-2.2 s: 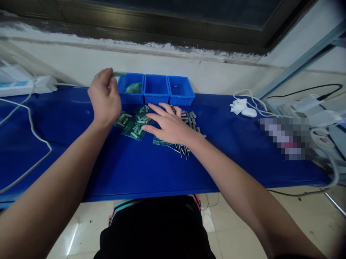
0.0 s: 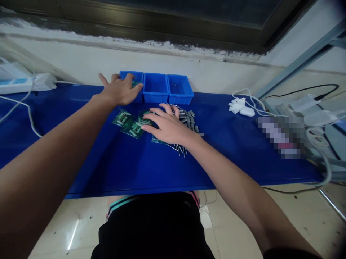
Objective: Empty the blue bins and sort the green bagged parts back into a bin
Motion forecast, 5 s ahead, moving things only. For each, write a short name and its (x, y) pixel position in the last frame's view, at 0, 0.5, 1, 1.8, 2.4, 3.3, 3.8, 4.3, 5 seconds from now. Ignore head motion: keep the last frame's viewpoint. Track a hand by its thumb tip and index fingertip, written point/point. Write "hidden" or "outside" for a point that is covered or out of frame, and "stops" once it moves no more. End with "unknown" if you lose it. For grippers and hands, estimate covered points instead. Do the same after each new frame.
green bag of metal parts: (142, 115) hidden hidden (146, 117) (150, 116) (148, 102) (149, 101) (149, 101) (134, 85)
left hand: (141, 82)/(132, 80) (144, 86)/(138, 71) (145, 107)/(148, 102) (143, 111)/(150, 110) (145, 112)/(151, 112) (151, 104)/(145, 105) (151, 105)/(143, 106) (152, 107)/(147, 107) (133, 95)/(129, 88)
right hand: (142, 126)/(142, 119) (143, 123)/(143, 120) (147, 120)/(148, 122) (155, 117)/(145, 117) (152, 118)/(146, 119) (153, 97)/(151, 99) (151, 101)/(152, 106) unknown

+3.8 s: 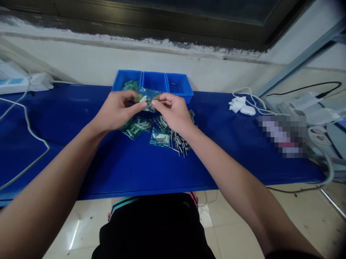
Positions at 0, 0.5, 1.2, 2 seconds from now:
green bag of metal parts: (148, 100) (148, 100) (132, 84) (132, 84)
green bag of metal parts: (143, 125) (143, 125) (142, 125) (141, 117)
left hand: (150, 104)/(142, 105) (151, 107)/(146, 106) (132, 94)/(127, 86) (141, 98)/(136, 85)

